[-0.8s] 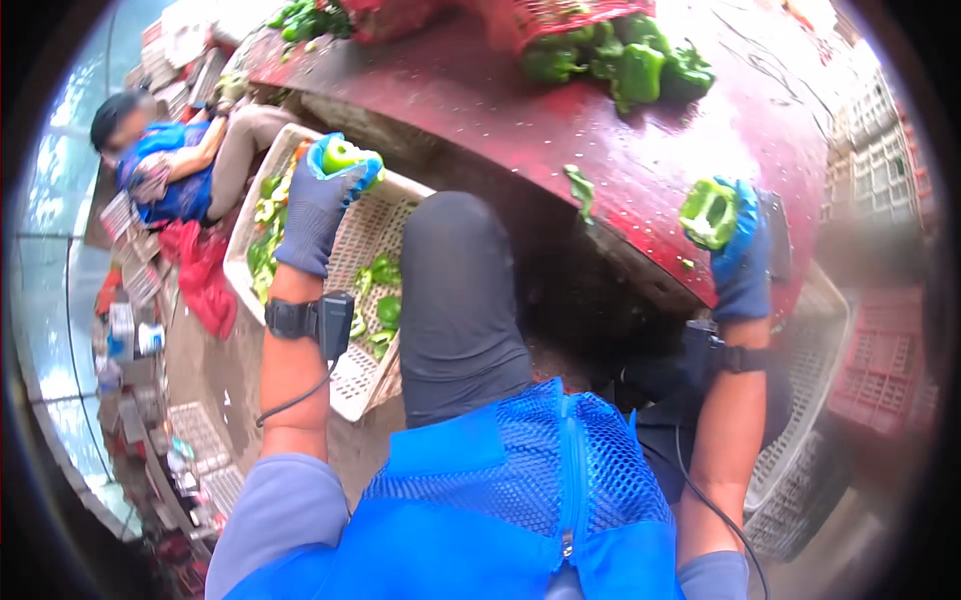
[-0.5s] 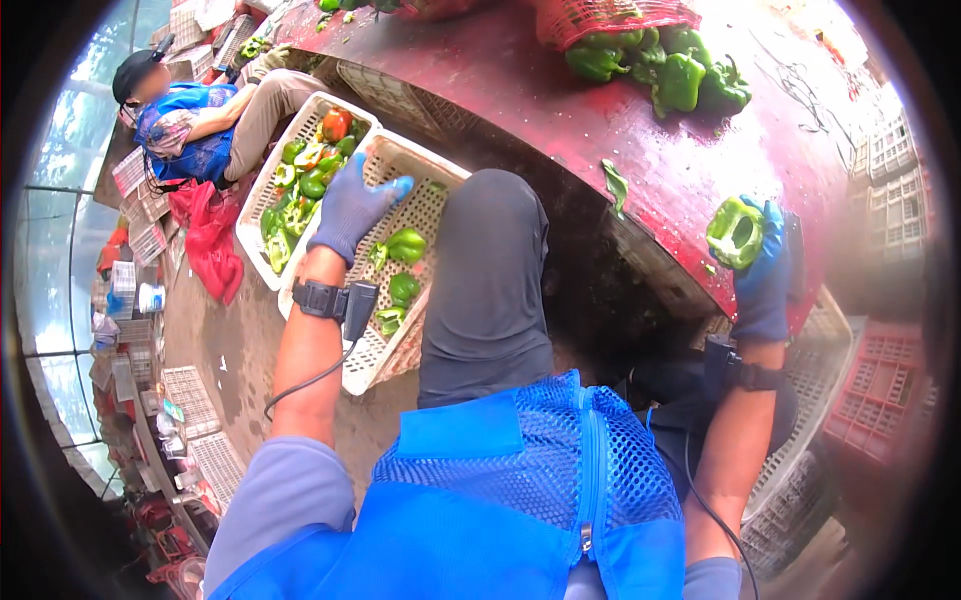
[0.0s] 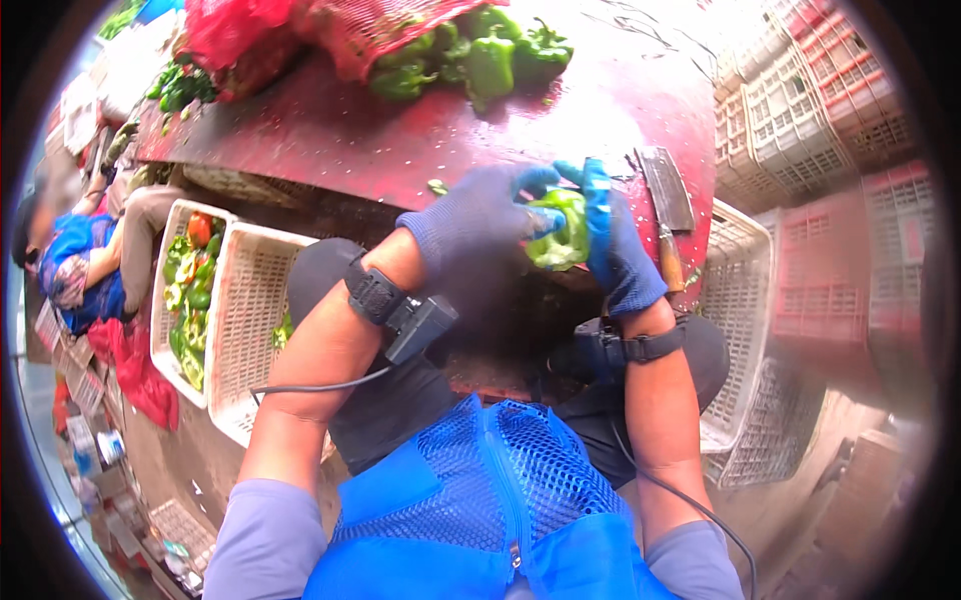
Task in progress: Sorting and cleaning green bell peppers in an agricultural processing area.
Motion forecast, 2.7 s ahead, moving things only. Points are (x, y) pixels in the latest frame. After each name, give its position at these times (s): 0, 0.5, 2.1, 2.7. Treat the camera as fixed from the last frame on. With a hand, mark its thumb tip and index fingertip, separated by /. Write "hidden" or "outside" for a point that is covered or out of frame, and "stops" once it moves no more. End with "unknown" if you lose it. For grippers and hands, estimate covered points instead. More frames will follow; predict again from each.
green bell pepper half: (557, 229) (539, 203) (540, 196) (513, 174)
left hand: (554, 221)/(556, 180) (535, 200)/(532, 186) (547, 200)/(533, 181) (527, 155)/(524, 150)
right hand: (592, 163)/(552, 169) (591, 170)/(562, 175) (545, 230)/(551, 229) (674, 216)/(692, 227)

